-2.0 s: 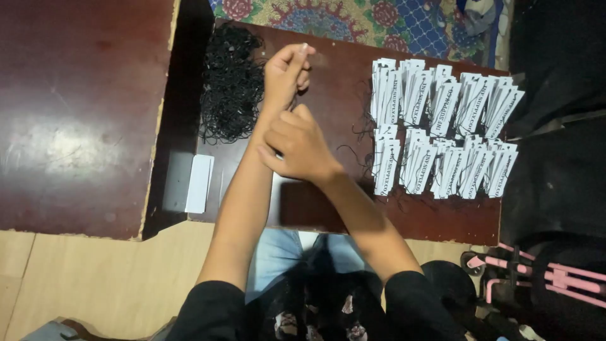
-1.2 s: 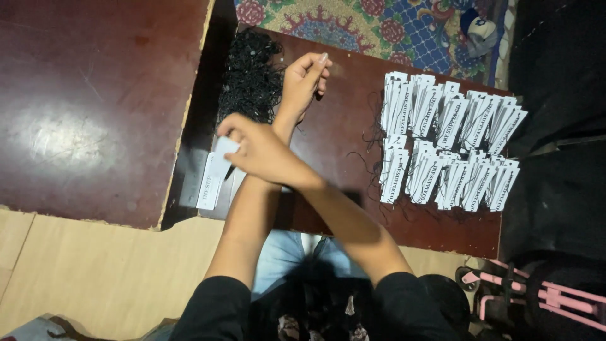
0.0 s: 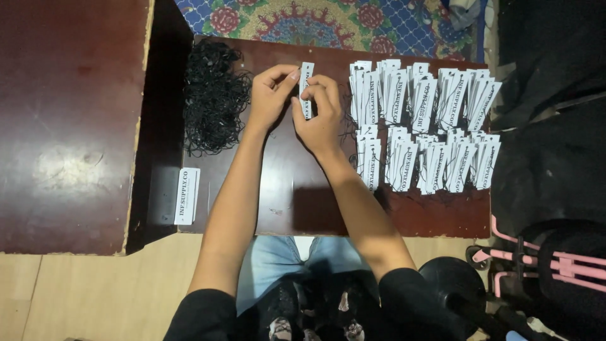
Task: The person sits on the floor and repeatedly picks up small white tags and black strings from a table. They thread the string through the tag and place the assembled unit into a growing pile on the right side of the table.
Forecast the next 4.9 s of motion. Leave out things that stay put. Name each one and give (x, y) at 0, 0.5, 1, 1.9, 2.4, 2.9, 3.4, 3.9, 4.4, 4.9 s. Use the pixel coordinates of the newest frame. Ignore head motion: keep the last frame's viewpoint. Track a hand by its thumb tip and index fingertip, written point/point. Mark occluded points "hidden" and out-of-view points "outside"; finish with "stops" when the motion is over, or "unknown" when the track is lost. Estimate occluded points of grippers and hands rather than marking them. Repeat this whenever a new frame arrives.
left hand: (296, 74)/(301, 74) (292, 70)/(299, 69) (296, 72)/(302, 71) (300, 76)/(312, 75) (303, 79)/(310, 78) (303, 81)/(308, 78) (300, 78)/(304, 74) (302, 84)/(302, 82) (306, 81)/(309, 78) (307, 82)/(311, 80)
right hand: (298, 96)/(306, 100) (306, 92)/(314, 82) (314, 97)/(314, 75) (310, 99)/(309, 73) (314, 99)/(308, 80) (317, 99)/(312, 80) (315, 100)/(309, 79) (310, 90)/(307, 77) (310, 91)/(312, 77) (313, 88)/(313, 85)

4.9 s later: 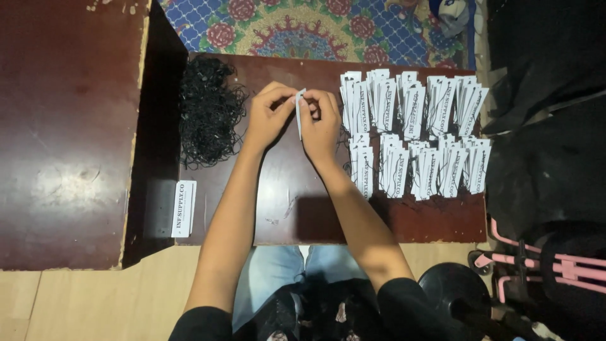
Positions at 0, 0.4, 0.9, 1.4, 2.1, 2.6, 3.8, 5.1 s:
white printed paper tag: (299, 114) (299, 120) (283, 93) (276, 91) (287, 91) (284, 93) (287, 97) (281, 84)
thin black string: (297, 97) (303, 100) (274, 111) (275, 103) (284, 98) (286, 97) (289, 101) (284, 91)
left hand: (299, 95)/(302, 92) (302, 99)/(305, 99) (266, 78)/(270, 80) (257, 74)/(263, 73) (279, 81)/(282, 79) (286, 84)/(286, 90) (287, 86)/(288, 96) (286, 86)/(290, 98)
right hand: (304, 100)/(304, 97) (305, 102)/(306, 103) (275, 151)/(277, 155) (283, 121)/(284, 119) (290, 108)/(295, 97) (287, 111)/(291, 100) (291, 109)/(291, 105) (289, 107)/(291, 100)

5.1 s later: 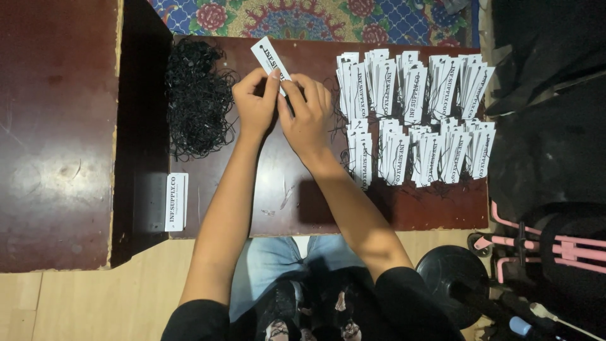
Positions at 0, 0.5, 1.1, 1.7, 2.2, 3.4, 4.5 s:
white printed paper tag: (272, 67) (265, 62) (270, 66) (291, 62) (424, 157) (370, 163) (362, 165)
thin black string: (275, 75) (268, 72) (272, 74) (292, 75) (419, 166) hidden hidden
left hand: (277, 70)/(281, 82) (268, 66)/(273, 78) (275, 68)/(277, 81) (244, 65)/(272, 67) (253, 59)/(273, 69) (253, 57)/(271, 68) (189, 63)/(225, 62)
right hand: (281, 92)/(283, 84) (278, 93)/(278, 84) (279, 94)/(280, 87) (296, 92)/(302, 85) (420, 180)/(424, 180) (362, 184)/(370, 181) (247, 109)/(237, 95)

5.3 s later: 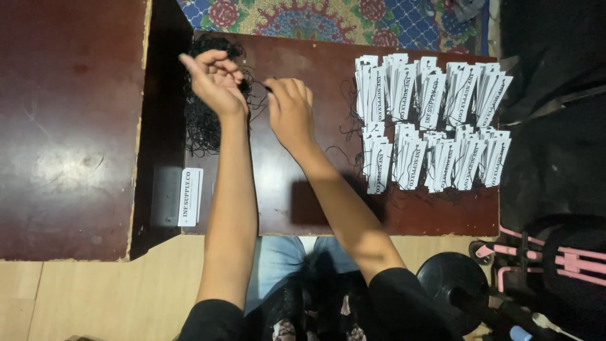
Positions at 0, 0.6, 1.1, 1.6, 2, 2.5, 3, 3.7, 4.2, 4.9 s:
white printed paper tag: (188, 197) (188, 197) (188, 197) (188, 197) (188, 197) (188, 197) (188, 197) (190, 194) (319, 71) (310, 76)
thin black string: (259, 93) (260, 97) (293, 82) (280, 70) (276, 81) (279, 87) (297, 94) (298, 96) (296, 95) (293, 96)
left hand: (183, 60)/(223, 56) (225, 49)/(250, 55) (285, 61)/(288, 89) (253, 50)/(259, 45) (212, 46)/(219, 45) (268, 51)/(276, 51) (304, 64)/(309, 69) (305, 64)/(312, 70) (302, 67)/(307, 72) (298, 65)/(305, 64)
right hand: (272, 97)/(265, 85) (266, 97)/(266, 96) (303, 77)/(302, 72) (299, 81)/(294, 80) (304, 91)/(299, 85) (297, 97)/(290, 83) (188, 191)/(198, 167) (200, 181)/(193, 167) (327, 76)/(333, 68) (306, 83)/(314, 85)

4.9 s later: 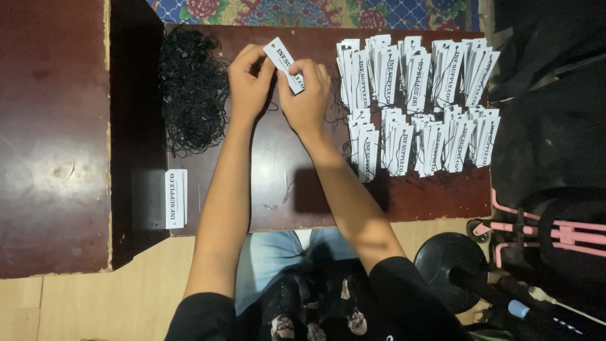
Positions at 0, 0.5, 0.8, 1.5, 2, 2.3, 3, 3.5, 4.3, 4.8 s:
white printed paper tag: (285, 65) (300, 67) (292, 70) (292, 70) (291, 71) (292, 74) (292, 79) (267, 73) (244, 63) (257, 62)
thin black string: (271, 87) (278, 81) (277, 85) (277, 86) (276, 86) (278, 86) (282, 83) (262, 80) (251, 86) (257, 77)
left hand: (273, 55)/(280, 53) (279, 56)/(286, 54) (282, 60)/(288, 57) (280, 60)/(287, 55) (279, 58)/(287, 53) (285, 61)/(292, 58) (281, 64)/(288, 74) (255, 50)/(267, 54) (221, 41)/(234, 32) (237, 43)/(243, 28)
right hand: (283, 73)/(291, 75) (298, 78)/(298, 49) (293, 79)/(287, 52) (292, 81)/(286, 52) (288, 68)/(284, 54) (289, 67)/(287, 63) (290, 67)/(287, 62) (276, 80)/(274, 85) (263, 91)/(262, 80) (268, 84)/(270, 74)

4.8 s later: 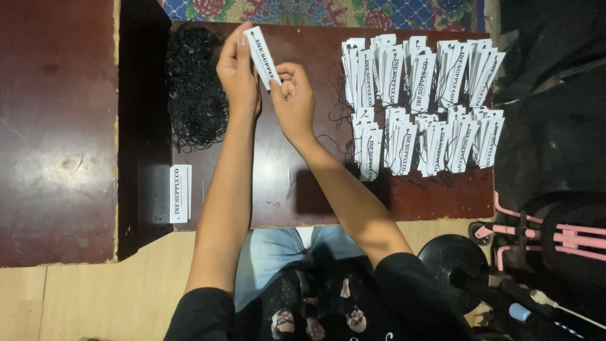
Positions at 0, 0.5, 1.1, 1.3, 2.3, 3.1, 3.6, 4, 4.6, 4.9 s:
white printed paper tag: (262, 59) (262, 54) (257, 46) (256, 48) (275, 60) (258, 56) (252, 54) (248, 52) (241, 50) (256, 53)
thin black string: (262, 74) (262, 68) (259, 58) (261, 57) (275, 64) (260, 61) (253, 57) (255, 76) (258, 75) (265, 74)
left hand: (243, 40)/(249, 25) (252, 41)/(258, 50) (247, 41)/(252, 42) (248, 40)/(252, 46) (271, 50)/(274, 53) (249, 41)/(253, 46) (242, 40)/(246, 44) (234, 40)/(239, 42) (229, 39)/(231, 36) (246, 40)/(249, 37)
right hand: (273, 81)/(276, 72) (274, 78)/(277, 69) (278, 73)/(283, 68) (279, 74)/(284, 64) (278, 78)/(278, 64) (263, 89)/(261, 67) (268, 88)/(260, 70) (266, 89)/(263, 82) (271, 87)/(268, 84) (276, 83)/(279, 82)

